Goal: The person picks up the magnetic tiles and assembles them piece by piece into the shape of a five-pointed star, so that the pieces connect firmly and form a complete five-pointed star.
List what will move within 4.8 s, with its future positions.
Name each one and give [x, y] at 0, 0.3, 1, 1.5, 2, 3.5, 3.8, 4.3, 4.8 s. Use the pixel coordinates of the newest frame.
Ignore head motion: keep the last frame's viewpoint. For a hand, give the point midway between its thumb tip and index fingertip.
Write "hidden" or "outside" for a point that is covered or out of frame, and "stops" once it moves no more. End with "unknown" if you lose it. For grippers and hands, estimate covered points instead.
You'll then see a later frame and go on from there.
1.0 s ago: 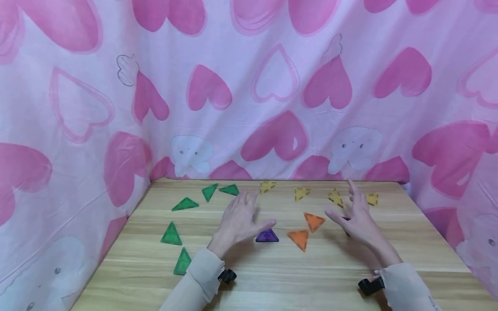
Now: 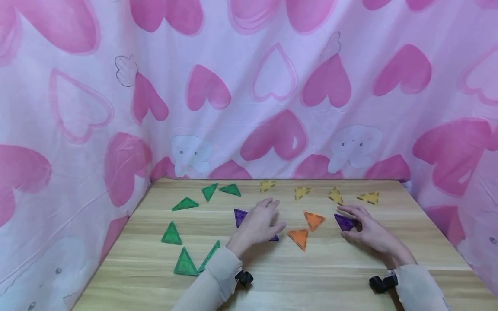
purple triangle tile: [345, 222] [347, 223] [346, 223] [341, 223] [336, 222] stops
left hand: [283, 213] [298, 216] [317, 221] [318, 223] [323, 224] [322, 222] [313, 222] [304, 234] [306, 236]
right hand: [342, 221] [340, 221] [337, 222] [332, 221] [327, 220] stops

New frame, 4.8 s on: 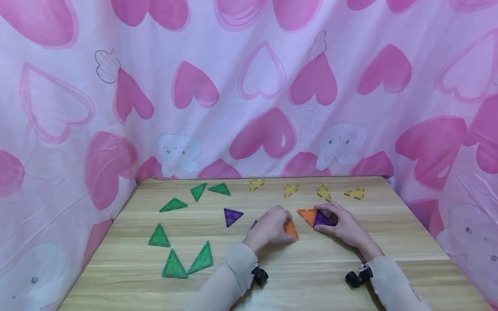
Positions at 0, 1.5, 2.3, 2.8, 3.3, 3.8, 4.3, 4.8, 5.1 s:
orange triangle tile: [291, 231] [297, 222] [298, 219] [298, 219] [299, 218] stops
purple triangle tile: [254, 225] [254, 225] [254, 225] [254, 225] [254, 225] [259, 236] [263, 239] [270, 240] [275, 240]
left hand: [296, 233] [301, 224] [300, 224] [285, 224] [263, 219] [255, 231] [259, 236] [265, 240] [271, 242]
right hand: [316, 218] [316, 219] [316, 219] [316, 218] [317, 216] [319, 215] [321, 214] [327, 216] [326, 216]

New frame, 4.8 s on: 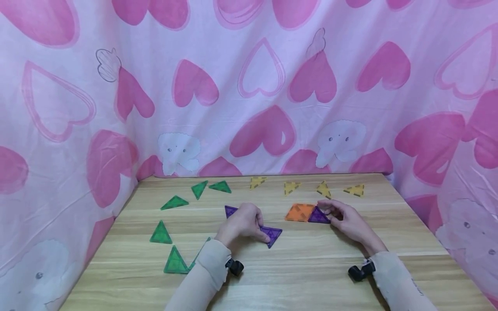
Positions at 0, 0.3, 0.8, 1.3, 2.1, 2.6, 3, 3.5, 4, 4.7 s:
purple triangle tile: [271, 235] [275, 235] [282, 236] [294, 238] [312, 237] [320, 233] stops
left hand: [266, 236] [271, 238] [279, 241] [291, 242] [310, 241] [318, 236] [318, 234] [316, 235] [289, 217] [233, 208]

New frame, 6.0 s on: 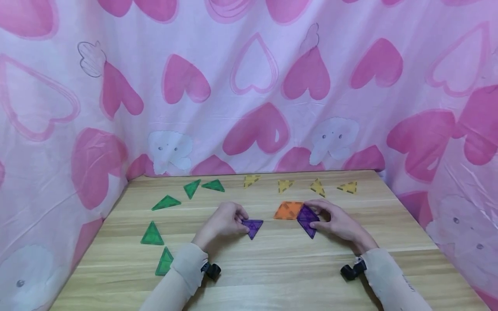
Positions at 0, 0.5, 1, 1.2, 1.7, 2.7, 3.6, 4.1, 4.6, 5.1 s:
purple triangle tile: [307, 214] [303, 215] [303, 215] [303, 215] [303, 216] [300, 217] [292, 220] stops
orange triangle tile: [294, 208] [291, 208] [291, 208] [290, 208] [290, 208] [287, 212] [279, 214] stops
orange triangle tile: [284, 213] [281, 212] [281, 213] [280, 213] [280, 213] [277, 218] [270, 220] [270, 220] [274, 220] [274, 220]
purple triangle tile: [309, 227] [305, 227] [305, 227] [305, 228] [305, 228] [304, 230] [294, 234] stops
purple triangle tile: [253, 227] [277, 231] [283, 230] [283, 229] [282, 226] [281, 232] [271, 235] stops
left hand: [248, 228] [270, 230] [276, 229] [275, 228] [276, 227] [279, 225] [270, 227] [269, 227] [272, 222] [298, 198]
right hand: [309, 215] [305, 216] [305, 216] [305, 216] [305, 216] [311, 207] [360, 185] [356, 188] [353, 192] [349, 194]

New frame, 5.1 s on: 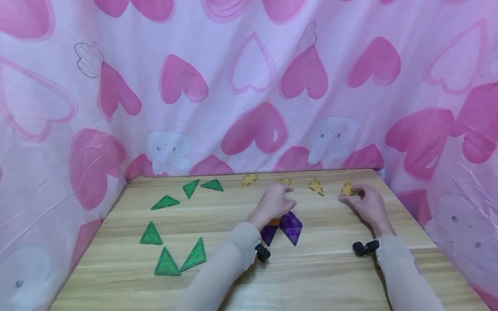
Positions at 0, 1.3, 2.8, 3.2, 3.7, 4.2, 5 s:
yellow triangle tile: [347, 189] [338, 189] stops
yellow triangle tile: [316, 187] [317, 186] [327, 189] stops
left hand: [296, 197] [318, 190] [300, 179] [259, 182] [244, 194] [244, 193] [249, 191]
right hand: [348, 193] [339, 190] [338, 191] [338, 191] [340, 188] [311, 186] [292, 189]

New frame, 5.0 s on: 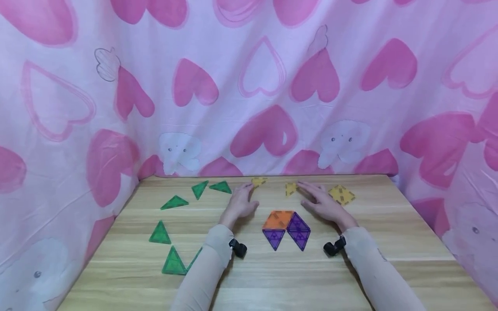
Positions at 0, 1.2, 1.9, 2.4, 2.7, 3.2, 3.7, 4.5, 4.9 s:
yellow triangle tile: [291, 188] [301, 193] [299, 194] [294, 193] [290, 193] [291, 194] [292, 194] [288, 191] hidden
yellow triangle tile: [258, 182] [261, 191] [267, 193] [270, 193] [280, 192] [282, 193] [281, 194] [281, 194] hidden
left hand: [257, 194] [263, 203] [266, 195] [271, 195] [279, 195] [283, 194] [278, 192] [246, 190] [220, 189]
right hand: [301, 193] [306, 199] [301, 197] [295, 195] [293, 195] [293, 195] [295, 193] [281, 181] [259, 181]

